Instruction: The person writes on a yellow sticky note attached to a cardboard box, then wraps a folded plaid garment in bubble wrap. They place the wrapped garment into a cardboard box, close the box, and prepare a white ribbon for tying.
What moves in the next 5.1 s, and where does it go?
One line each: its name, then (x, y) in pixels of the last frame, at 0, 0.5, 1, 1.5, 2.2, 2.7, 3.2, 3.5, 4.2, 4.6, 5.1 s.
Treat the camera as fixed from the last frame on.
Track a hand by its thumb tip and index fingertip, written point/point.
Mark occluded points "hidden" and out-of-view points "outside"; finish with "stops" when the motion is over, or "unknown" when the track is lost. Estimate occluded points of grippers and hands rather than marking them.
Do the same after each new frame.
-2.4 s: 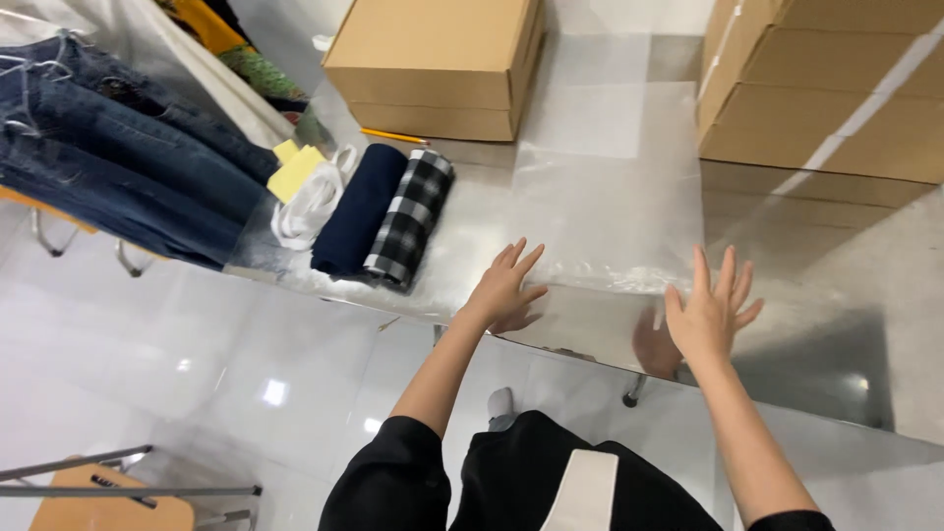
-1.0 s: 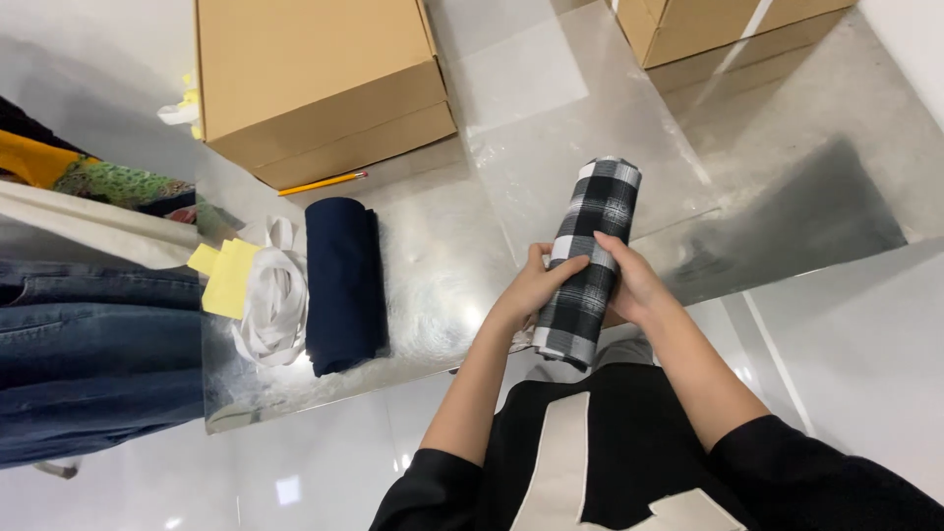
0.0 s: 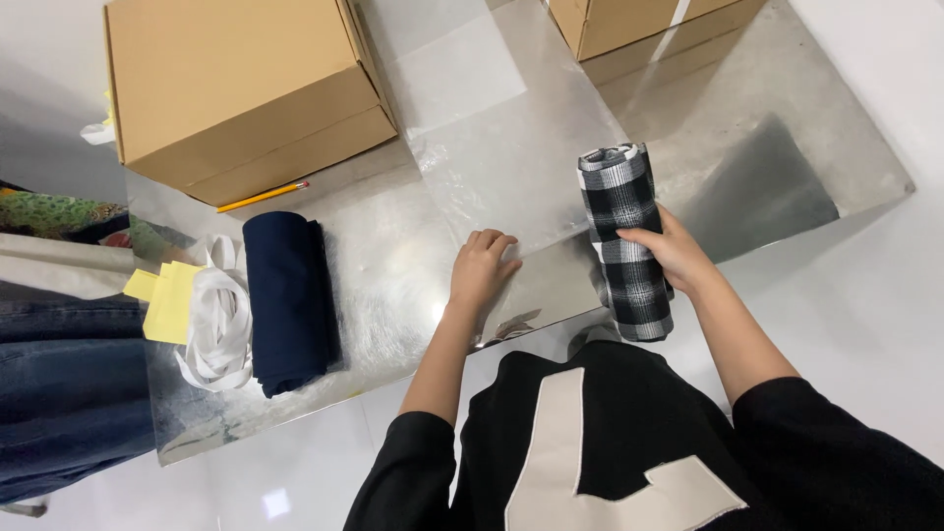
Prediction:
rolled black-and-white plaid garment: (625, 243) (603, 278) (571, 271) (542, 180) (528, 180) (490, 126) (474, 91) (475, 91) (474, 97) (475, 128) (500, 114)
clear plastic bag: (516, 140) (513, 150) (503, 165) (540, 171) (547, 182) (530, 185) (526, 177) (529, 181) (529, 182) (514, 221) (528, 211)
left hand: (516, 264)/(513, 245) (490, 245)/(501, 242) (472, 282)/(490, 234) (498, 302)/(524, 279) (481, 274)/(487, 290) (492, 274)/(479, 291) (491, 273)/(483, 287) (471, 279)/(477, 287) (478, 285)/(448, 268) (441, 326)/(410, 302) (473, 198)/(446, 170)
right hand: (612, 235)/(622, 205) (592, 284)/(589, 246) (561, 224)/(565, 212) (558, 166)/(582, 137) (521, 240)/(514, 203) (492, 172)/(479, 141) (477, 141)/(463, 110) (548, 170)/(558, 137) (676, 243)/(662, 235) (576, 147)/(564, 125) (508, 179)/(504, 146)

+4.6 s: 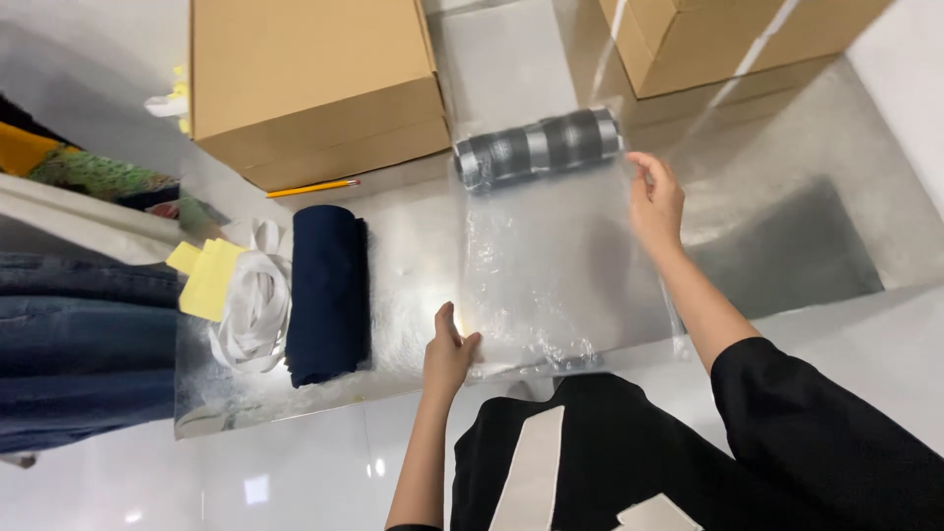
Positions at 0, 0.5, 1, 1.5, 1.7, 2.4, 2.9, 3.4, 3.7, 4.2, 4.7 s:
rolled black-and-white plaid garment: (537, 148) (559, 136) (559, 136) (559, 136) (559, 136) (559, 136) (559, 136) (559, 136) (559, 136) (560, 132) (564, 127)
clear plastic bag: (561, 243) (574, 235) (574, 235) (574, 235) (574, 235) (574, 235) (574, 235) (574, 235) (574, 224) (568, 238) (572, 204)
left hand: (477, 337)/(448, 309) (525, 215)/(502, 184) (554, 199)/(524, 167) (531, 203)/(504, 179) (508, 209)/(479, 189) (487, 303)/(465, 273) (569, 301)/(558, 262) (590, 342)/(598, 308) (492, 330)/(469, 298) (472, 230)/(466, 229) (465, 181)/(464, 186)
right hand: (639, 179)/(630, 156) (562, 201)/(562, 168) (598, 180)/(598, 150) (542, 203)/(536, 179) (620, 196)/(626, 171) (508, 324)/(501, 294) (666, 315)/(680, 287) (664, 316)/(678, 288) (675, 295)/(681, 287) (656, 213)/(662, 212) (692, 163)/(690, 167)

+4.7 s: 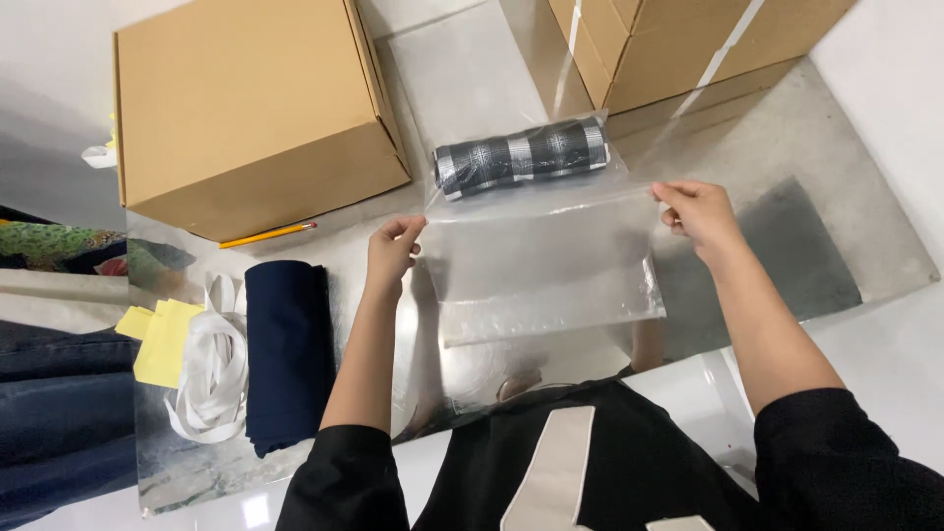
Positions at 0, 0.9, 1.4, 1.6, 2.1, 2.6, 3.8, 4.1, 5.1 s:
rolled black-and-white plaid garment: (521, 158) (525, 211) (527, 264) (530, 263) (525, 262) (673, 232) (768, 190) (759, 190) (759, 190)
clear plastic bag: (538, 229) (537, 248) (530, 297) (532, 296) (526, 297) (664, 264) (737, 213) stops
left hand: (423, 221)/(423, 224) (433, 317)/(434, 321) (422, 352)/(416, 368) (422, 351)/(416, 366) (416, 349)/(410, 360) (559, 287)/(550, 294) (491, 311)/(468, 297) (430, 335)/(389, 311) (427, 351)/(395, 303)
right hand: (656, 187)/(654, 189) (656, 285)/(649, 289) (623, 373)/(636, 366) (640, 308)/(655, 306) (604, 311)/(621, 305) (764, 287)/(769, 290) (719, 288)/(748, 244) (504, 261)/(505, 237) (343, 108)/(360, 130)

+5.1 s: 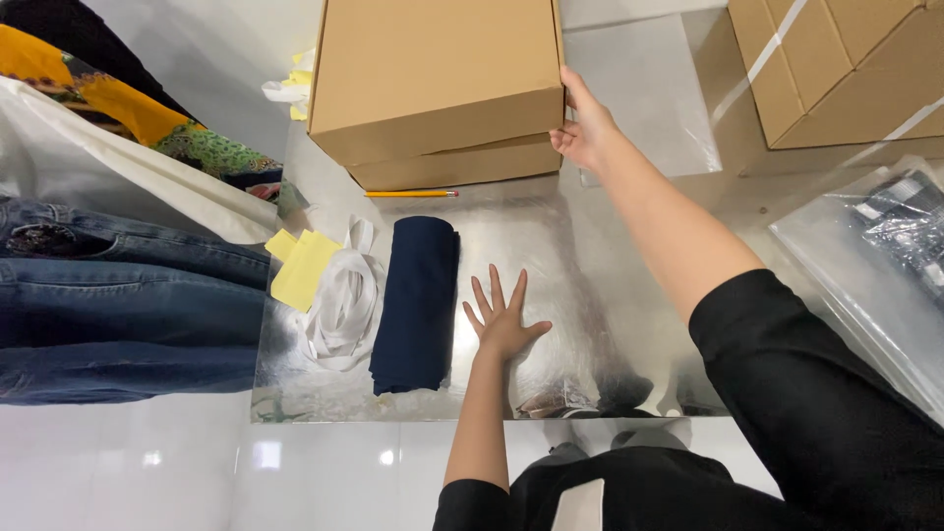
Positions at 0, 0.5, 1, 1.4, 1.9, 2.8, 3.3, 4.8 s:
rolled black-and-white plaid garment: (912, 236) (912, 236) (912, 236) (912, 236) (912, 236) (912, 236) (912, 236) outside
clear plastic bag: (878, 273) (878, 273) (878, 273) (878, 273) (878, 273) (878, 273) (878, 273) (920, 313)
brown cardboard mailer box: (438, 66) (531, 116) (665, 217) (639, 284) (672, 303) (614, 225) (590, 209) (619, 221)
left hand: (549, 326)/(524, 273) (552, 296)/(506, 271) (659, 338)/(609, 332) (669, 414)/(624, 409) (735, 444)/(691, 419) (598, 211)/(568, 177) (587, 230)/(579, 202) (836, 224)/(775, 224)
right hand: (561, 68)/(555, 96) (669, 194)/(658, 203) (834, 308)/(803, 306) (815, 311)/(787, 307) (831, 320)/(817, 307) (812, 312)/(807, 276) (803, 293)/(812, 273) outside

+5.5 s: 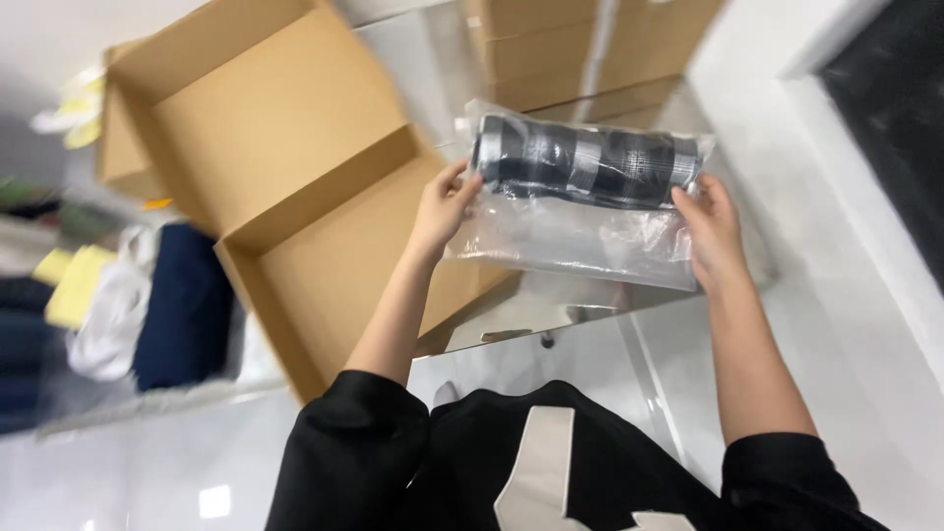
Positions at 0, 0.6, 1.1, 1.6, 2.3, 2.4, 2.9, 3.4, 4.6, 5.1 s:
rolled black-and-white plaid garment: (587, 162) (362, 222) (358, 232) (358, 232) (358, 232) (358, 232) (358, 232) hidden hidden hidden
clear plastic bag: (580, 199) (376, 252) (371, 261) (371, 261) (371, 261) (371, 261) (371, 261) hidden hidden hidden
brown cardboard mailer box: (325, 207) (325, 207) (335, 211) (341, 191) (335, 191) (326, 189) (377, 221) (391, 260) (415, 281) (535, 276)
left hand: (483, 176)/(471, 163) (297, 287)/(281, 275) (279, 330)/(259, 302) (269, 316)/(253, 287) (264, 313)/(213, 285) (263, 312)/(202, 287) (263, 305)/(246, 285) (254, 347)/(264, 325) (351, 389)/(334, 388) (438, 390)/(433, 379)
right hand: (670, 184)/(683, 170) (447, 185)/(450, 168) (400, 123)/(397, 102) (385, 70)/(389, 69) (417, 112)/(431, 109) (415, 129)/(428, 122) (463, 158)/(456, 139) (553, 250)/(539, 239) (526, 257)/(531, 242) (706, 223)/(656, 227)

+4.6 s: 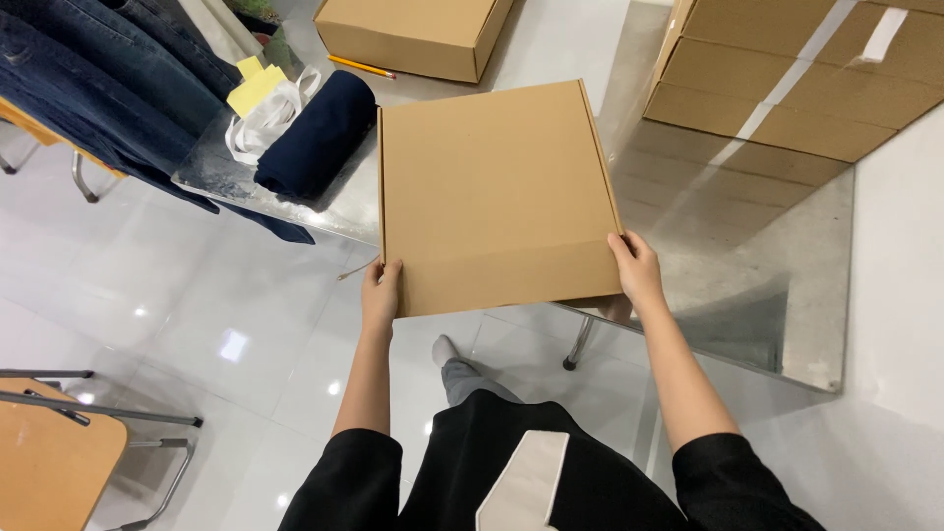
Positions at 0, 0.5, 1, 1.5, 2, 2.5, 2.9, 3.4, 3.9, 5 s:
brown cardboard mailer box: (499, 199) (600, 235) (680, 172) (688, 164) (634, 195) (540, 191) (498, 163) (503, 148) (490, 161) (490, 161)
white ribbon: (267, 121) (267, 121) (267, 121) (267, 121) (267, 121) (267, 121) (267, 121) (267, 121) (279, 114) (222, 270)
left hand: (401, 258)/(387, 255) (472, 273)/(470, 276) (475, 166)/(498, 149) (473, 117)/(461, 76) (476, 205)/(461, 173) (439, 235)/(402, 224) (402, 214)/(369, 205) (304, 165)/(304, 159) (274, 149)/(260, 131) (195, 375)/(201, 369)
right hand: (602, 232)/(613, 228) (793, 279)/(740, 265) (850, 244)/(908, 199) outside (809, 252)/(838, 216) (634, 261)/(660, 239) (537, 229)/(568, 208) (362, 203)/(378, 168) (380, 171)/(381, 156) (310, 302)/(292, 292)

